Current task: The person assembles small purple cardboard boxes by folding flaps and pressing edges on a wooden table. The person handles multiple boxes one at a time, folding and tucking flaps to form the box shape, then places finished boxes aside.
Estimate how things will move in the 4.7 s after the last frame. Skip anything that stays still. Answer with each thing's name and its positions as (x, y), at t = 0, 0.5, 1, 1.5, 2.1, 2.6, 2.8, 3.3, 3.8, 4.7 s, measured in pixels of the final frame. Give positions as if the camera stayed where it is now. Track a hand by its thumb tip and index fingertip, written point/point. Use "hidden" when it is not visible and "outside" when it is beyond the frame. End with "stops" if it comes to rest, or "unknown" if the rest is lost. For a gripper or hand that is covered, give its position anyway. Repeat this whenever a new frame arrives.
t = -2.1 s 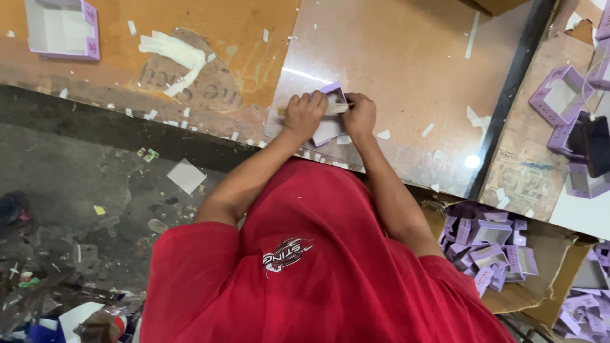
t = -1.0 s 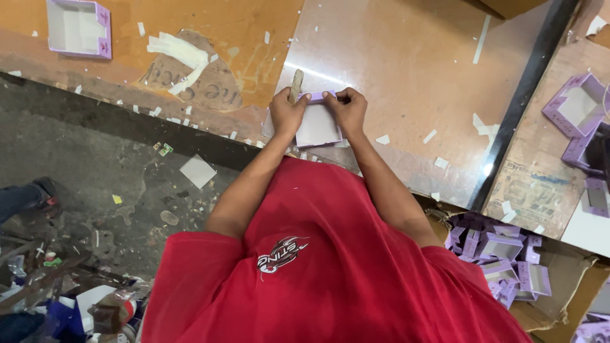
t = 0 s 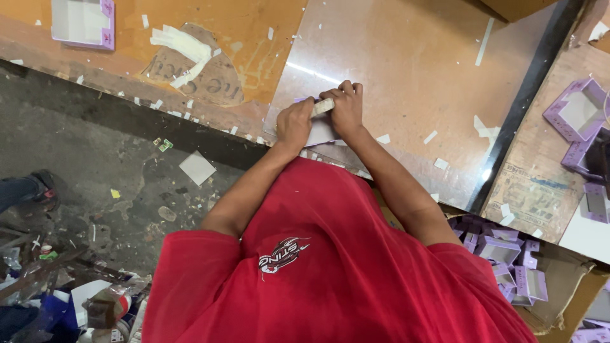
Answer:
small purple cardboard box: (320, 124) (318, 123) (323, 122) (324, 135) (331, 83) (326, 87) (324, 90) (320, 94) (333, 90) (333, 90)
flat taped creasing stick: (316, 109) (315, 101) (321, 95) (313, 112) (319, 94) (309, 92) (310, 87) (308, 88) (319, 119) (329, 117)
left hand: (306, 111)/(312, 97) (302, 102)/(307, 100) (307, 102)/(312, 93) (305, 113)/(306, 111) (329, 109)/(323, 102) (302, 101)/(302, 96) (303, 95)/(302, 90) (300, 101)/(300, 95) (312, 128)/(313, 123) (318, 126)/(319, 120)
right hand: (322, 99)/(321, 96) (324, 105)/(321, 99) (326, 104)/(325, 100) (324, 115)/(324, 112) (345, 87)/(351, 62) (332, 92)/(322, 61) (329, 93)/(318, 64) (328, 95)/(317, 67) (401, 99)/(429, 74) (446, 151)/(478, 119)

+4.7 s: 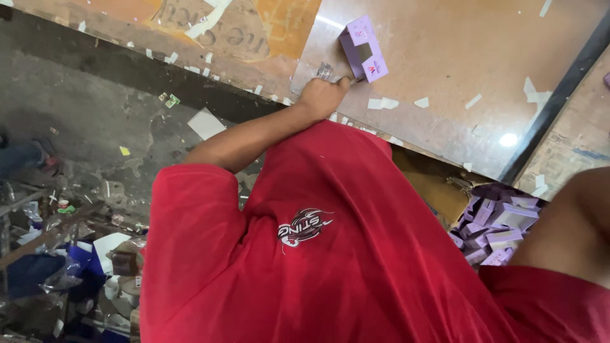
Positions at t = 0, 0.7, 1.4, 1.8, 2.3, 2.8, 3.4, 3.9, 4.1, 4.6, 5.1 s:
small purple cardboard box: (363, 50) (365, 40) (366, 47) (363, 45) (362, 48) (361, 49) (362, 51) (355, 53) (348, 56) (473, 214) hidden
flat taped creasing stick: (351, 82) (334, 33) (338, 44) (351, 72) (338, 34) (306, 5) (378, 53) (371, 17) (359, 52) (303, 17) outside
left hand: (337, 92)/(339, 85) (314, 51)/(323, 27) (329, 61)/(337, 47) (341, 76)/(340, 69) (334, 46)/(327, 44) (303, 16)/(297, 15) (364, 51)/(382, 32) (355, 51)/(374, 24) (341, 49)/(365, 26) (304, 19)/outside outside
right hand: (493, 126)/(536, 90) (391, 30)/(391, 1) (352, 88)/(366, 71) (350, 90)/(365, 72) (348, 90)/(364, 76) (347, 87)/(362, 83) (371, 75)/(364, 71) (363, 78)/(358, 74) (362, 78)/(358, 77) (482, 220)/(491, 218) (420, 188)/(425, 183)

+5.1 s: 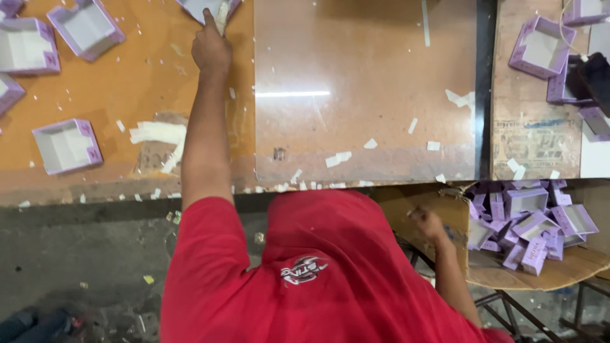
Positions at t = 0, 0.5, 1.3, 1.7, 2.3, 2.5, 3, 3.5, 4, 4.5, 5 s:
small purple cardboard box: (208, 9) (304, 89) (311, 117) (313, 119) (311, 118) (310, 117) (311, 119) (314, 113) (315, 110) (314, 106) (315, 112)
flat taped creasing stick: (221, 19) (284, 104) (281, 120) (286, 127) (284, 128) (285, 129) (277, 132) (287, 130) (317, 142) (318, 133) (314, 138)
left hand: (225, 38)/(209, 15) (269, 104)/(278, 97) (297, 137)/(281, 107) (305, 141)/(288, 119) (308, 138)/(291, 128) (306, 137)/(291, 129) (293, 131)/(288, 122) (295, 137)/(290, 128) (305, 143)/(312, 133) (302, 137)/(308, 130) (305, 144)/(309, 137)
right hand: (410, 210)/(415, 203) (398, 202)/(402, 195) (314, 157)/(349, 112) (311, 151)/(348, 109) (314, 143)/(334, 105) (313, 142)/(333, 106) (319, 141)/(334, 117) (327, 123)/(345, 114) (332, 141)/(324, 130) (328, 133)/(323, 124) (325, 138)/(321, 135)

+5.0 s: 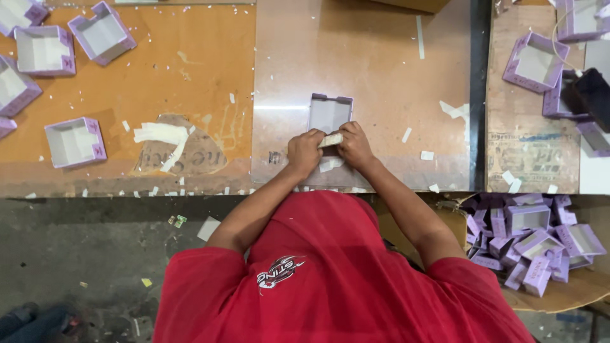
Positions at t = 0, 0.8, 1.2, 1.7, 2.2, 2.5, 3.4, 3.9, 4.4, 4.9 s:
small purple cardboard box: (330, 116) (321, 115) (332, 101) (329, 105) (331, 101) (331, 104) (343, 104) (342, 103) (343, 102) (347, 105)
flat taped creasing stick: (328, 141) (308, 147) (310, 147) (326, 123) (334, 132) (320, 116) (311, 111) (327, 112) (329, 113) (295, 80)
left hand: (319, 146)/(323, 140) (303, 141)/(305, 133) (318, 143)/(317, 123) (315, 129)/(324, 115) (322, 136)/(333, 122) (315, 125)/(325, 109) (303, 121)/(311, 103) (320, 121)/(331, 106) (320, 119)/(330, 103) (293, 91)/(294, 74)
right hand: (338, 143)/(334, 139) (340, 136)/(343, 110) (350, 111)/(348, 81) (334, 117)/(342, 91) (335, 117)/(333, 81) (337, 118)/(334, 82) (340, 131)/(353, 103) (328, 136)/(341, 129) (328, 134)/(343, 123) (336, 133)/(341, 130)

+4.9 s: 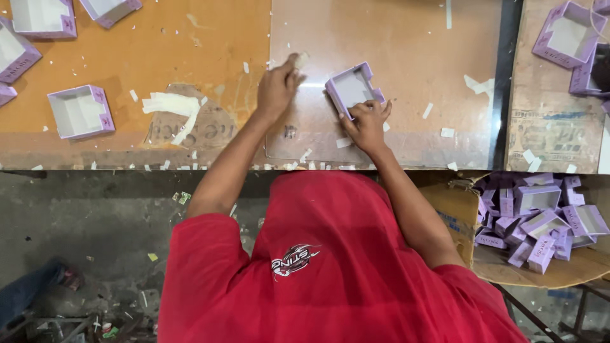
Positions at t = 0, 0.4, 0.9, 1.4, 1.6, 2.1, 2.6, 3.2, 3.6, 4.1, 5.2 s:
small purple cardboard box: (354, 91) (338, 106) (334, 102) (332, 99) (329, 99) (506, 208) (488, 194) stops
small purple cardboard box: hidden hidden hidden hidden hidden hidden hidden outside (347, 105) (385, 99) (352, 100)
flat taped creasing stick: (298, 63) (348, 99) (333, 91) (340, 104) (323, 69) (287, 87) (256, 68) outside (317, 132) (312, 144) (320, 122)
left hand: (297, 75)/(297, 57) (337, 102)/(347, 84) (331, 105)/(340, 85) (333, 112)/(343, 88) (315, 95)/(318, 70) (287, 91)/(285, 78) (263, 74)/(250, 63) outside (315, 123)/(317, 115) (306, 139)/(310, 120) (315, 129)/(317, 116)
right hand: (341, 120)/(346, 118) (356, 118)/(344, 116) (349, 120)/(341, 124) (346, 119)/(338, 124) (346, 121)/(338, 121) (539, 220)/(539, 213) (440, 200)/(447, 201) (440, 252)/(449, 250) (375, 144)/(403, 101) (393, 107)/(395, 96) (368, 110)/(364, 86)

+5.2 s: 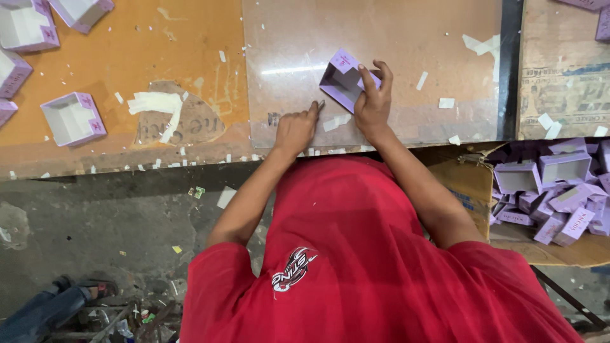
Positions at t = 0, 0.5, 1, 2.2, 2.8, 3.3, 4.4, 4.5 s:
small purple cardboard box: (349, 81) (343, 81) (341, 80) (344, 76) (346, 75) (336, 90) (335, 89) (332, 80)
flat taped creasing stick: (318, 108) (323, 87) hidden (315, 62) (300, 54) (291, 69) (326, 54) (334, 64)
left hand: (314, 116)/(315, 101) (317, 99)/(321, 81) (320, 97)/(320, 92) (304, 71)/(317, 50) (295, 63)/(299, 45) (291, 76)/(288, 57) (320, 80)/(326, 51) (325, 87)/(333, 57)
right hand: (369, 89)/(360, 64) (356, 101)/(345, 82) (353, 100)/(344, 84) (332, 115)/(342, 105) (332, 113)/(346, 106) (327, 126)/(330, 115) (349, 95)/(348, 100) (350, 96)/(349, 99)

